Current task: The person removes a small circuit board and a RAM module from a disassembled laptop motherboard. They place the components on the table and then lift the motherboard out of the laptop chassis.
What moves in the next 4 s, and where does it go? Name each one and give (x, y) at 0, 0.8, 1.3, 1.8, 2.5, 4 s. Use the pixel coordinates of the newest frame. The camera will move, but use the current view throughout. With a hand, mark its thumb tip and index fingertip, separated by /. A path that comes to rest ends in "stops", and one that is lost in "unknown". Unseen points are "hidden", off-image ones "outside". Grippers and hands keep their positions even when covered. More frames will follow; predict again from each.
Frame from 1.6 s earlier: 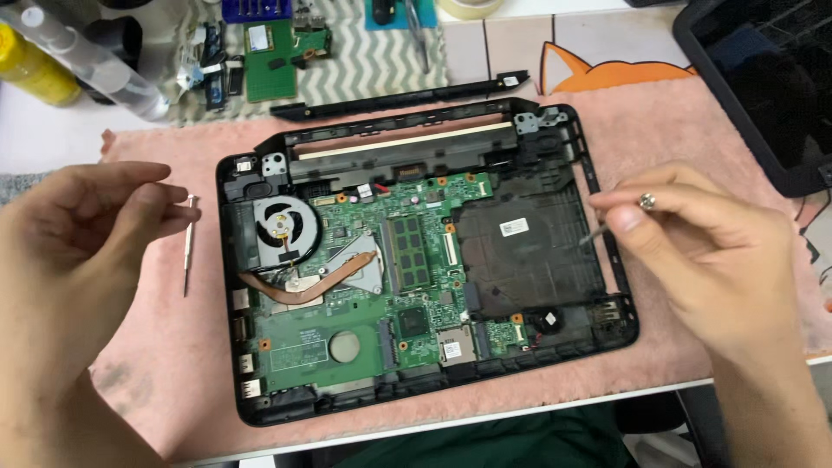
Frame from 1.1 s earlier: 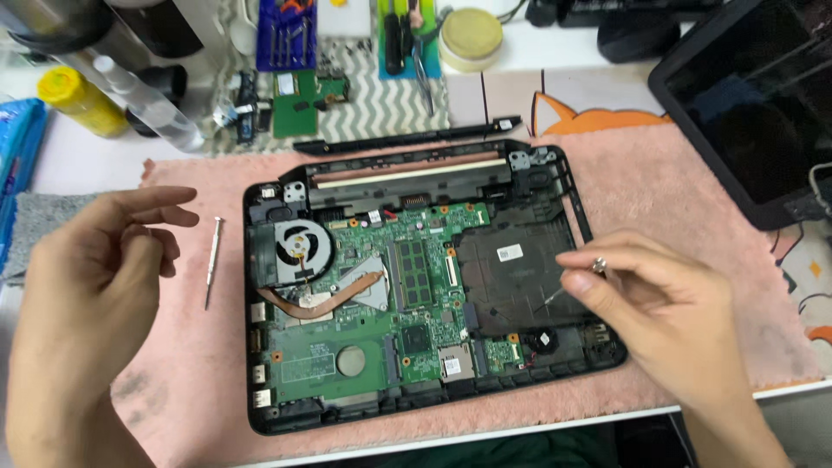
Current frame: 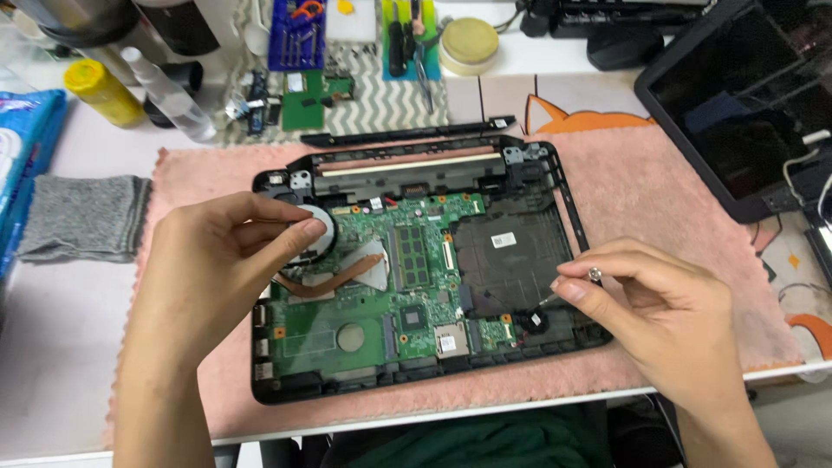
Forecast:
silver precision screwdriver: (569, 289) (584, 311) (569, 331) (590, 352) (596, 346) outside
black coin cell battery with wire: (534, 320) hidden hidden hidden hidden (367, 29)
left hand: (319, 236)/(311, 235) (292, 216)/(326, 206) (358, 308)/(351, 268) (437, 367)/(414, 379) (461, 390)/(475, 363) (239, 235)/(280, 234)
right hand: (561, 296)/(566, 283) (571, 352)/(519, 336) (538, 355)/(520, 351) (578, 361)/(524, 346) (535, 364)/(523, 351) (368, 15)/(380, 22)

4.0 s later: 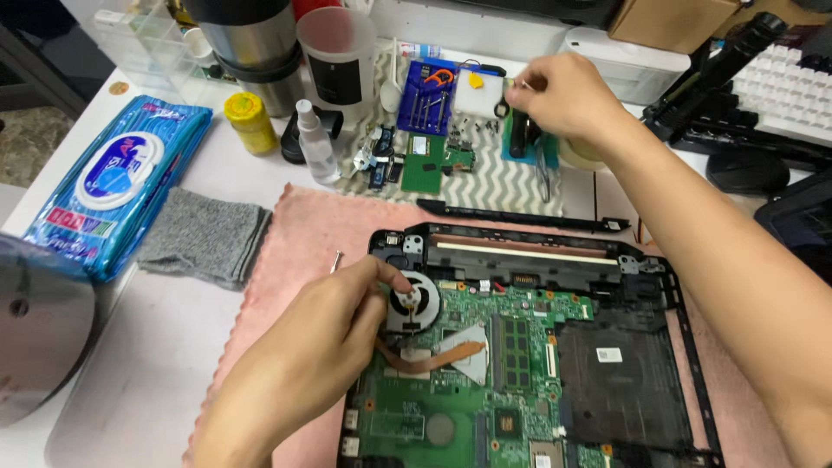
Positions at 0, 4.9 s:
silver precision screwdriver: (525, 85) (612, 383)
left hand: (372, 301)/(404, 304) (267, 226)/(277, 236)
right hand: (510, 99)/(517, 106) (598, 394)/(608, 368)

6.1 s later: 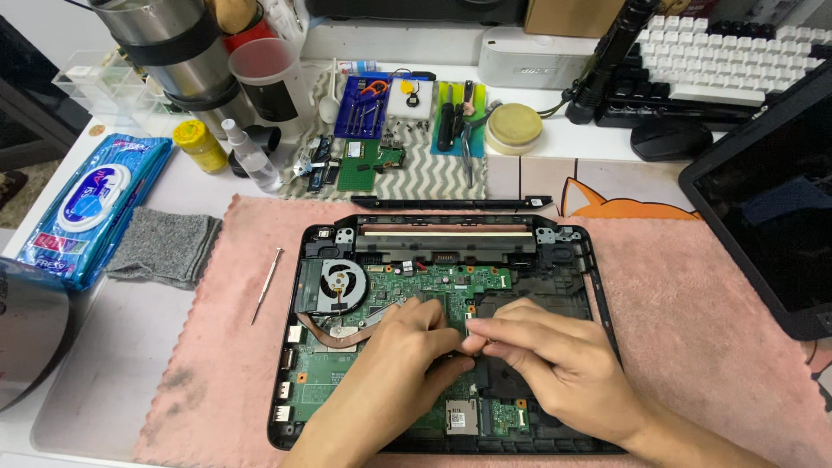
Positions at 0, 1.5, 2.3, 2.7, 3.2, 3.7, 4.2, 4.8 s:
silver precision screwdriver: (481, 341) (480, 340) (535, 286) (551, 253) (517, 239) (522, 249) (523, 247) (500, 248)
left hand: (474, 368)/(462, 362) (459, 384)/(457, 361) (468, 357)/(456, 361) (441, 305)/(448, 317) (447, 266)/(454, 276) (421, 261)/(456, 252) (441, 250)/(457, 263) (444, 257)/(464, 257)
right hand: (489, 352)/(468, 331) (487, 354)/(467, 320) (538, 306)/(539, 258) (546, 265)/(554, 231) (518, 252)/(520, 226) (520, 258)/(527, 236) (517, 262)/(532, 237) (497, 262)/(515, 244)

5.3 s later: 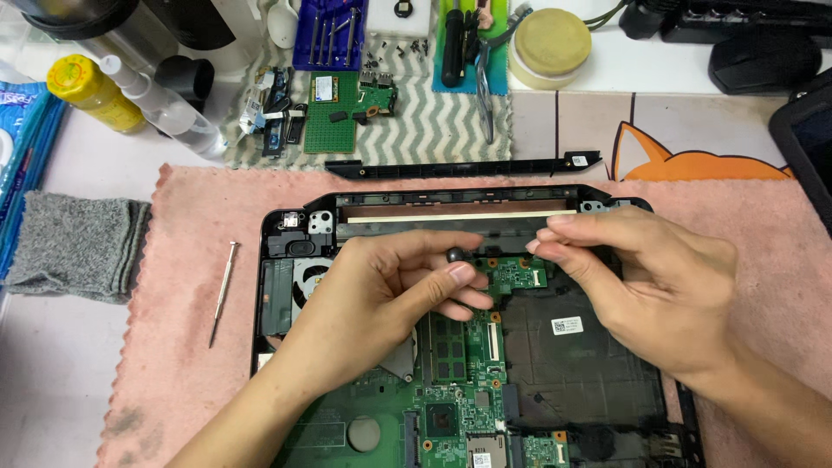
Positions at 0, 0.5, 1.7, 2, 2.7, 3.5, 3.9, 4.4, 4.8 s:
silver precision screwdriver: (537, 246) (545, 256) (552, 257) (557, 252) (552, 253) (556, 254) (556, 254) (621, 221) (578, 288)
small black plastic retainer with screw: (456, 256) (456, 256) (469, 272) (469, 272) (469, 274) stops
left hand: (472, 280)/(490, 250) (468, 278)/(474, 261) (483, 300)/(494, 277) (485, 300)/(493, 277) (484, 300)/(495, 279) (482, 303)/(494, 279) (484, 303)/(496, 279) (485, 305)/(494, 279) (485, 307)/(481, 282)
right hand: (538, 255)/(560, 229) (558, 251)/(541, 225) (559, 254)/(559, 222) (569, 258)/(550, 207) (546, 269)/(560, 229) (574, 255)/(556, 211) (578, 251)/(566, 200) (622, 253)/(626, 190) (520, 282)/(539, 277)

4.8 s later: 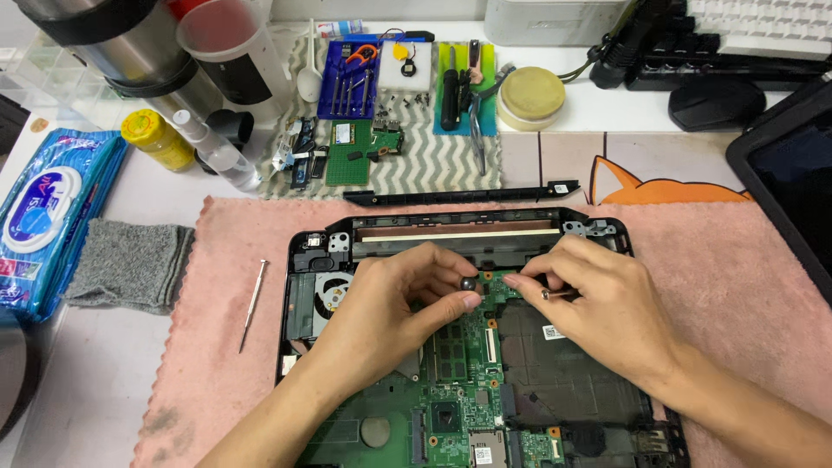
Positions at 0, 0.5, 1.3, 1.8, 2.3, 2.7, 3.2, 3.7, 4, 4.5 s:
silver precision screwdriver: (560, 294) (552, 301) (539, 341) (521, 364) (507, 327) (468, 180) (423, 102) (427, 120) (436, 114) (433, 107)
small black plastic retainer with screw: (468, 283) (468, 283) hidden hidden hidden (448, 267) (448, 275) (451, 278) stops
left hand: (478, 306)/(475, 287) (479, 307)/(481, 284) (494, 358)/(465, 338) (487, 374)/(467, 348) (476, 341)/(446, 326) (455, 287)/(454, 269) (455, 293)/(455, 278) (453, 298)/(459, 280) stops
right hand: (511, 290)/(527, 285) (520, 286)/(514, 288) (494, 330)/(476, 321) (491, 356)/(500, 350) (486, 333)/(473, 342) (445, 194)/(433, 184) (420, 111)/(414, 116) (437, 121)/(386, 116) (440, 120)/(407, 120) (443, 110)/(407, 100)

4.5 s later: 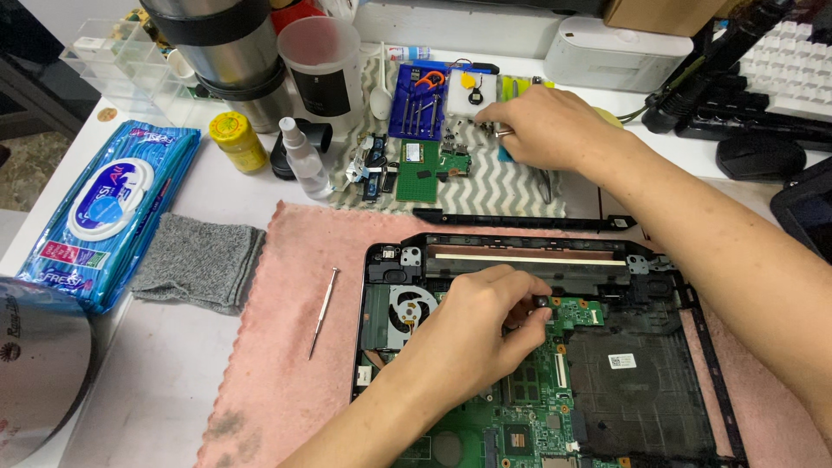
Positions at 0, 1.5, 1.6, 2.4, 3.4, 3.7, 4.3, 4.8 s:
silver precision screwdriver: (504, 134) (503, 145) (505, 143) (512, 141) (512, 148) (495, 143) (484, 127) (479, 125)
right hand: (516, 138)/(477, 125) (517, 149)/(467, 139) (515, 150)/(471, 132) (518, 143)/(486, 141) (510, 157)/(492, 148) (497, 157)/(493, 150) (475, 151)/(466, 151) (473, 140)/(452, 142)

